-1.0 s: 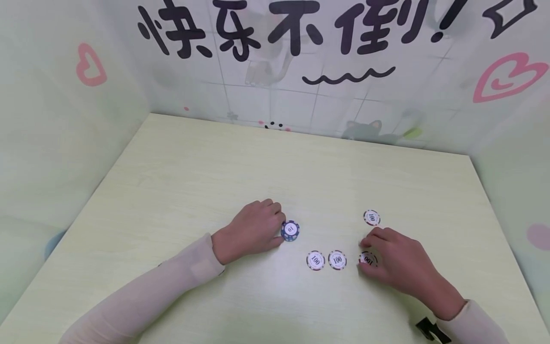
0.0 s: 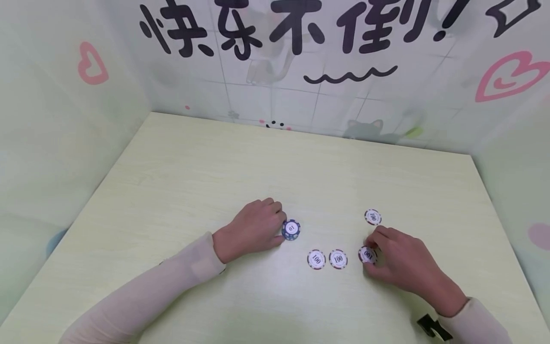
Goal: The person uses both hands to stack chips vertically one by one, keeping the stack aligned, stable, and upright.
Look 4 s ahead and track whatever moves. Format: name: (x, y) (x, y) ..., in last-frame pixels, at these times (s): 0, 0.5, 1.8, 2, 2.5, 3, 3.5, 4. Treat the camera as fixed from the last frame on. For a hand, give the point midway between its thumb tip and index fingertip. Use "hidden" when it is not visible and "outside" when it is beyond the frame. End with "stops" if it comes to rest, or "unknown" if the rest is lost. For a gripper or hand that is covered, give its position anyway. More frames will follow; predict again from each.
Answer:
white 100 poker chip: (367, 255) (356, 243) (316, 228) (311, 227) (296, 227) stops
right hand: (359, 255) (349, 244) (305, 230) (300, 229) (287, 229) (284, 231) (284, 231) (299, 227)

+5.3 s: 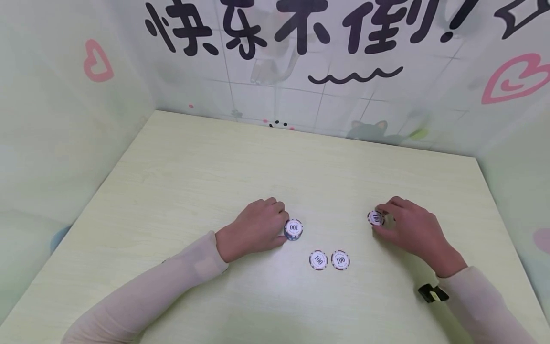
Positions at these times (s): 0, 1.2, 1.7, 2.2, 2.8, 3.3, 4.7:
white 100 poker chip: (376, 218) (375, 218) (374, 218) (372, 217) (364, 219) (359, 219) (342, 219)
right hand: (369, 220) (368, 219) (368, 219) (366, 221) (360, 221) (354, 221) (337, 221)

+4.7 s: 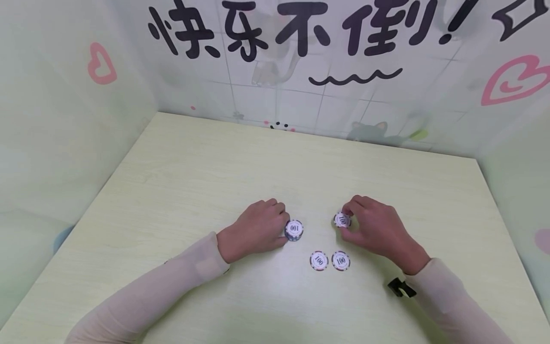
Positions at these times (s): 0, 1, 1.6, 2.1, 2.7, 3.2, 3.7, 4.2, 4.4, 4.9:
white 100 poker chip: (342, 220) (319, 222) (308, 224) (299, 226) stops
right hand: (338, 221) (313, 224) (302, 226) (294, 227) (289, 227) (290, 228) (317, 232) (332, 250) (332, 254) (333, 261)

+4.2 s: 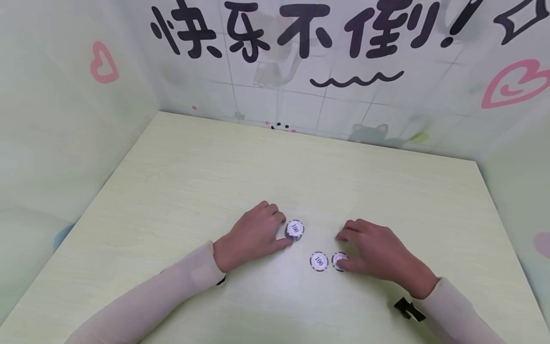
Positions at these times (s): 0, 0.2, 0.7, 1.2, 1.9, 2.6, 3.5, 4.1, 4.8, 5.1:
white 100 poker chip: (340, 262) (340, 262) (341, 262) (340, 262) (329, 247) (325, 242) (318, 237) (310, 232) (296, 228) (296, 228)
right hand: (332, 252) (331, 256) (333, 263) (333, 262) (324, 248) (318, 243) (311, 237) (303, 233) (290, 229) (288, 229)

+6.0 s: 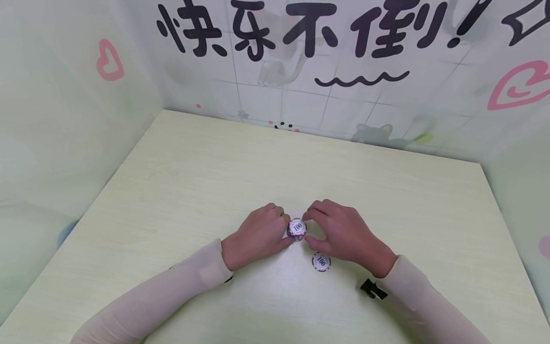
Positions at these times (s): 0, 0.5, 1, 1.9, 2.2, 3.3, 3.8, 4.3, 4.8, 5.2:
white 100 poker chip: (321, 261) (321, 261) (321, 261) (321, 262) (321, 261) (322, 252) (323, 250) (322, 248) (321, 245) (319, 244)
right hand: (299, 229) (310, 243) (316, 261) (314, 263) (314, 261) (317, 253) (316, 250) (316, 247) (310, 247) (308, 244)

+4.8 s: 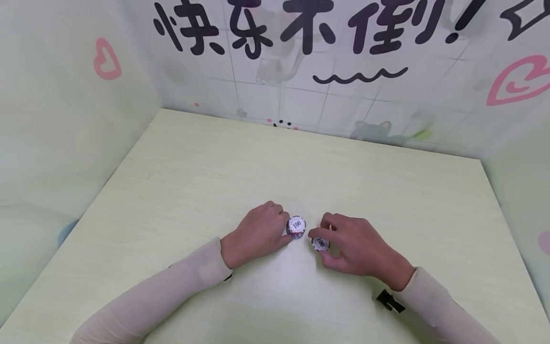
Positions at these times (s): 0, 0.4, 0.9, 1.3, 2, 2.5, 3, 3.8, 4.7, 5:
white 100 poker chip: (321, 243) (318, 241) (313, 237) (307, 231) (298, 224) stops
left hand: (280, 232) (280, 232) (280, 232) (279, 233) (280, 234) (279, 233) (280, 233) (268, 223) (260, 212) (259, 212)
right hand: (310, 245) (308, 242) (303, 237) (299, 231) (290, 227) (290, 228) (289, 230) (295, 231) stops

